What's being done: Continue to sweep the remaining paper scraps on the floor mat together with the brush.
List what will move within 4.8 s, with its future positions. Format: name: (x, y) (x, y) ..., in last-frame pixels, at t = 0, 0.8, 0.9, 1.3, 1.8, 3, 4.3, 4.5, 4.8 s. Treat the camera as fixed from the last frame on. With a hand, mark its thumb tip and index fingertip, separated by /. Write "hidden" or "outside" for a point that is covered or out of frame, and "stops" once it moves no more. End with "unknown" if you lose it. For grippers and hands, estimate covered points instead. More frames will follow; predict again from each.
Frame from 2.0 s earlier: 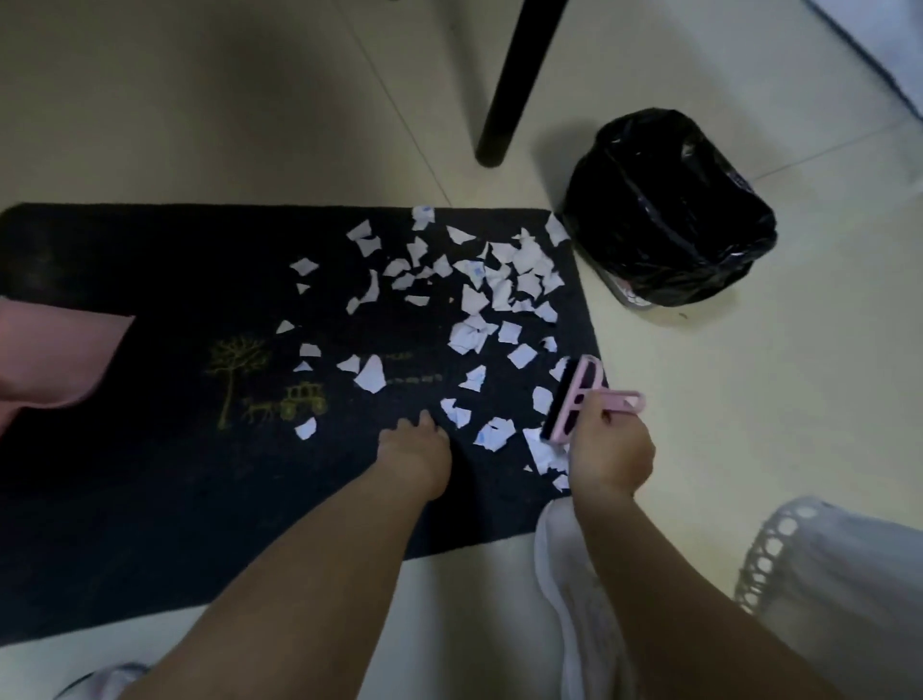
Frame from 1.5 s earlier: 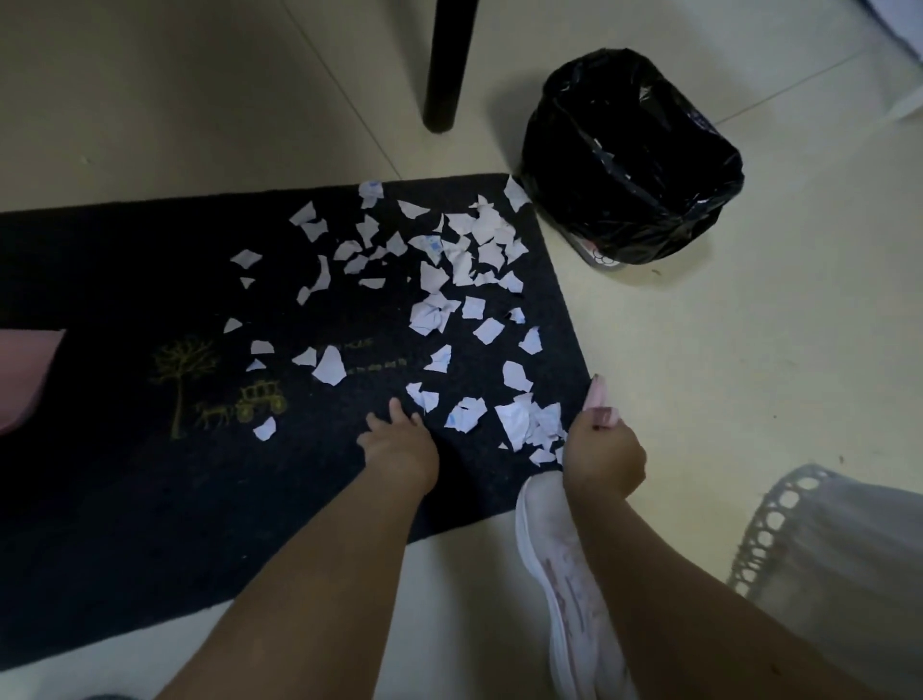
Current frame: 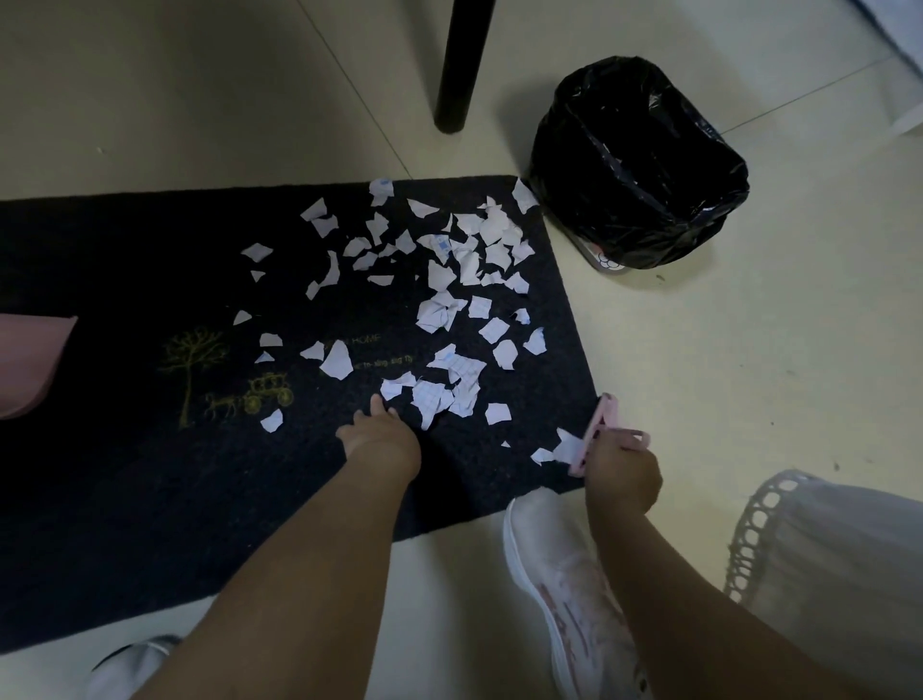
pink hand brush: (598, 433) (489, 387) (520, 394) (471, 377) (570, 304) (490, 267) (494, 185) (469, 210) (489, 195)
pile of white paper scraps: (450, 300) (436, 298) (435, 299) (428, 297) (431, 292) (416, 285) (413, 289) (414, 292) (408, 299)
left hand: (383, 461)/(384, 399) (380, 451)/(388, 411) (376, 452)/(389, 412) (377, 451)/(383, 403) (378, 442)/(387, 409) (371, 347)/(369, 325) (376, 312)/(375, 309) stops
right hand: (637, 430)/(598, 454) (501, 387)/(485, 398) (537, 393)/(517, 405) (484, 379)/(470, 392) (604, 287)/(574, 323) (501, 265)/(495, 294) (484, 170)/(499, 208) (473, 203)/(477, 223) (484, 186)/(493, 205)

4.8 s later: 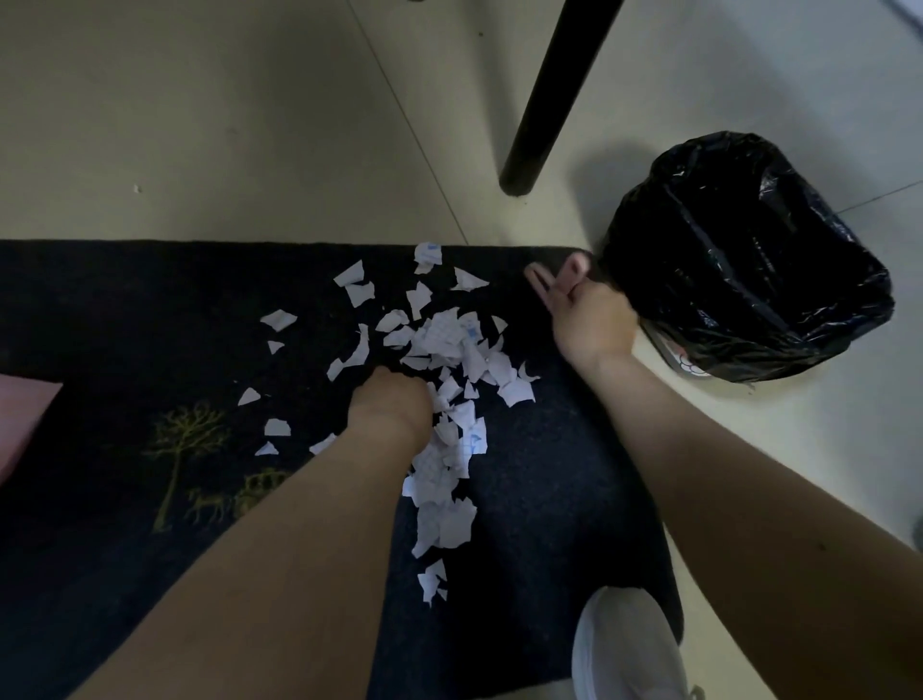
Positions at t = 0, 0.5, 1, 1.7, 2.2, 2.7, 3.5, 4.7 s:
pink hand brush: (558, 283) (540, 294) (512, 340) (496, 233) (430, 287) (388, 278) (381, 307) (408, 345)
pile of white paper scraps: (450, 393) (450, 393) (441, 412) (432, 410) (433, 425) (430, 424) (429, 439) (420, 439)
left hand: (405, 408)/(404, 396) (402, 415)/(406, 388) (407, 412)/(404, 390) (339, 399)/(338, 409) (338, 405)/(334, 402) (335, 410)/(329, 406) (326, 421)/(323, 416) (325, 425)/(321, 416)
right hand: (555, 273)/(560, 293) (551, 284)/(549, 304) (521, 336)/(518, 371) (508, 223)/(515, 247) (436, 274)/(440, 281) (383, 271)/(399, 277) (375, 299)/(385, 307) (412, 342)/(417, 359)

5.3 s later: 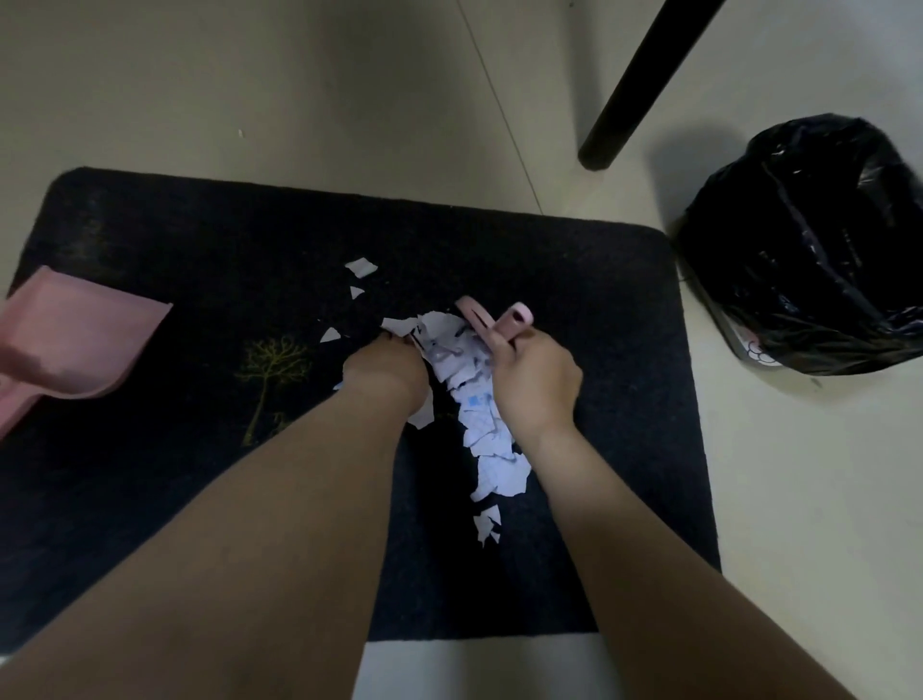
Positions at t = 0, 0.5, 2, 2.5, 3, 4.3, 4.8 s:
pink hand brush: (495, 325) (558, 378) (494, 301) (363, 221) (369, 239) (362, 415) (343, 351)
pile of white paper scraps: (473, 397) (466, 387) (438, 389) (433, 390) (433, 390) (435, 364) (447, 364)
left hand: (404, 375)/(398, 348) (392, 438)/(393, 382) unknown
right hand: (500, 324)/(499, 349) (562, 380)/(555, 400) (501, 293)/(506, 308) (368, 216)/(372, 222) (367, 236)/(377, 241) (366, 405)/(377, 456) (349, 339)/(345, 381)

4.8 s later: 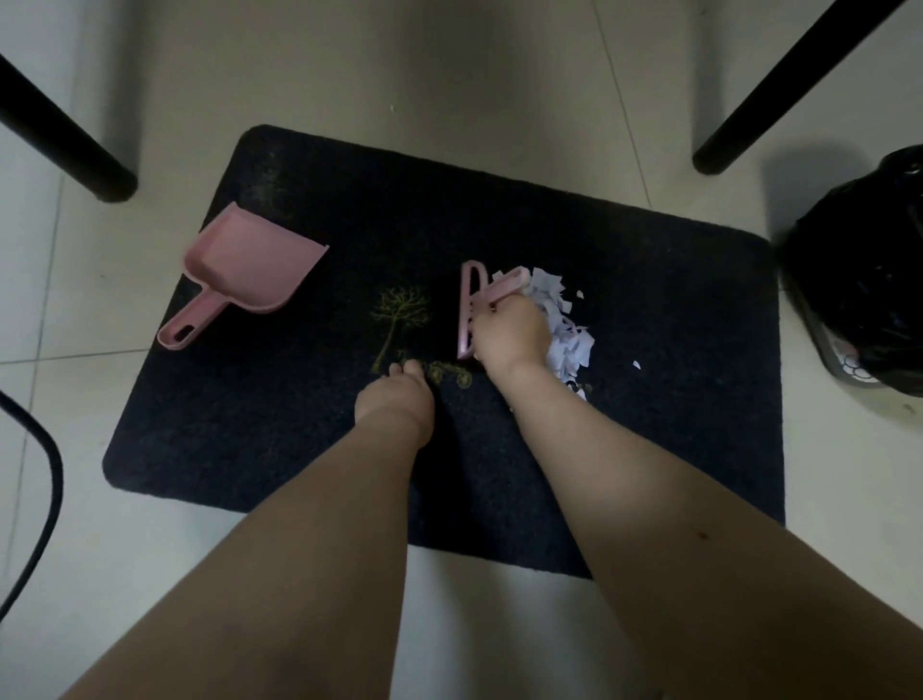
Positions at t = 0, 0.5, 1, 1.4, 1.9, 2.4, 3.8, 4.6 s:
pink hand brush: (479, 300) (555, 387) (573, 422) (563, 336) (575, 394) (615, 392) (701, 331) (646, 376)
pile of white paper scraps: (557, 329) (534, 333) (537, 340) (535, 322) (526, 332) (532, 333) stops
left hand: (400, 403)/(400, 353) (459, 451)/(449, 398) (488, 461)/(480, 408) (479, 455)/(477, 401) (475, 456)/(477, 401) (505, 451)/(489, 395) (504, 441)/(500, 394) (500, 446)/(496, 390)
right hand: (486, 290)/(476, 326) (568, 389)/(561, 394) (579, 421)/(585, 426) (578, 334)/(567, 333) (576, 392)/(580, 400) (626, 385)/(627, 389) (717, 325)/(688, 354) (658, 375)/(627, 396)

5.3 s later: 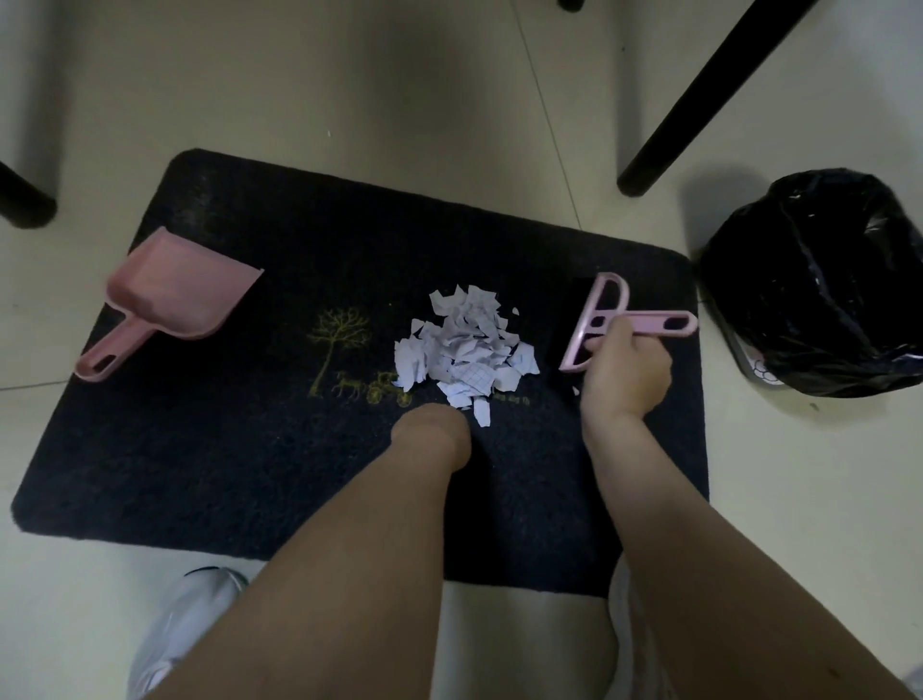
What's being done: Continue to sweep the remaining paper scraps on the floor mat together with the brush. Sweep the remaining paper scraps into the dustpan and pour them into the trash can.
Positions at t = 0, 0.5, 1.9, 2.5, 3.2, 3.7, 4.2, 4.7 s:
pink hand brush: (607, 322) (371, 252) (547, 290) (445, 314) (345, 333) (432, 256) (668, 96) outside
pink dustpan: (176, 289) (163, 279) (335, 382) (343, 382) (325, 387) (366, 338) (523, 237) (798, 187)
pile of white paper scraps: (466, 349) (466, 349) (466, 349) (417, 343) (322, 374) (379, 337) (538, 235) (811, 193)
left hand: (439, 444)/(433, 432) (222, 324)/(207, 300) (281, 396)/(289, 372) (282, 401)/(292, 379) (286, 405)/(296, 377) (315, 359)/(324, 322) (460, 250)/(474, 209) (754, 188)/(744, 165)
right hand: (625, 321)/(596, 330) (389, 234)/(369, 275) (545, 286)/(546, 306) (442, 313)/(442, 340) (345, 338)/(349, 357) (440, 230)/(431, 275) (705, 29)/(685, 94) outside

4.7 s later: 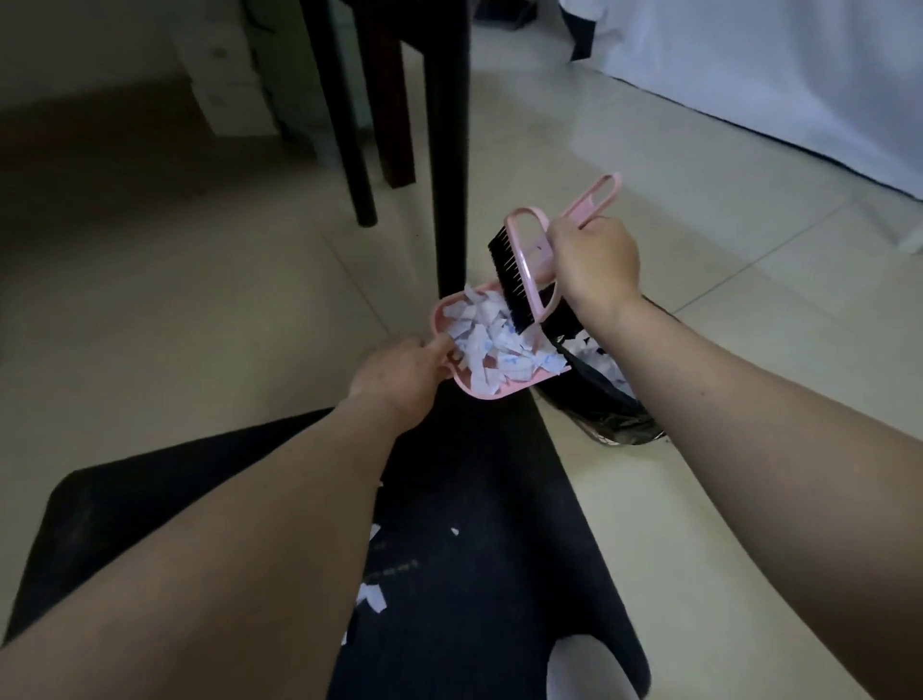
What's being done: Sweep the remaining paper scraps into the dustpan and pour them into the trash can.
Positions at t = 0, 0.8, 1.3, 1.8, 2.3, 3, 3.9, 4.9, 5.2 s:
pink hand brush: (538, 257) (642, 302) (666, 300) (661, 316) (638, 307) (414, 322) (247, 491) (225, 517) (167, 571)
pink dustpan: (487, 342) (590, 338) (597, 332) (578, 325) (551, 326) (343, 374) (125, 610) (160, 613) (157, 616)
pile of white paper scraps: (498, 342) (596, 343) (619, 361) (617, 373) (617, 373) (617, 373) hidden hidden hidden
small bunch of white paper scraps: (369, 595) (369, 595) (369, 595) (369, 595) (369, 595) (369, 595) (329, 572) (318, 582) (336, 562)
left hand: (451, 361)/(445, 344) (557, 331)/(565, 313) (561, 326)/(576, 312) (543, 318)/(551, 306) (510, 320)/(521, 307) (286, 392)/(306, 361) (77, 645)/(87, 619) (105, 668)/(130, 629) (100, 673)/(129, 630)
right hand: (560, 225)/(542, 254) (652, 299)/(632, 322) (678, 303)/(655, 314) (668, 318)/(645, 327) (646, 313)/(620, 320) (431, 327)/(414, 352) (259, 467)/(259, 515) (237, 498)/(230, 543) (171, 562)/(180, 602)

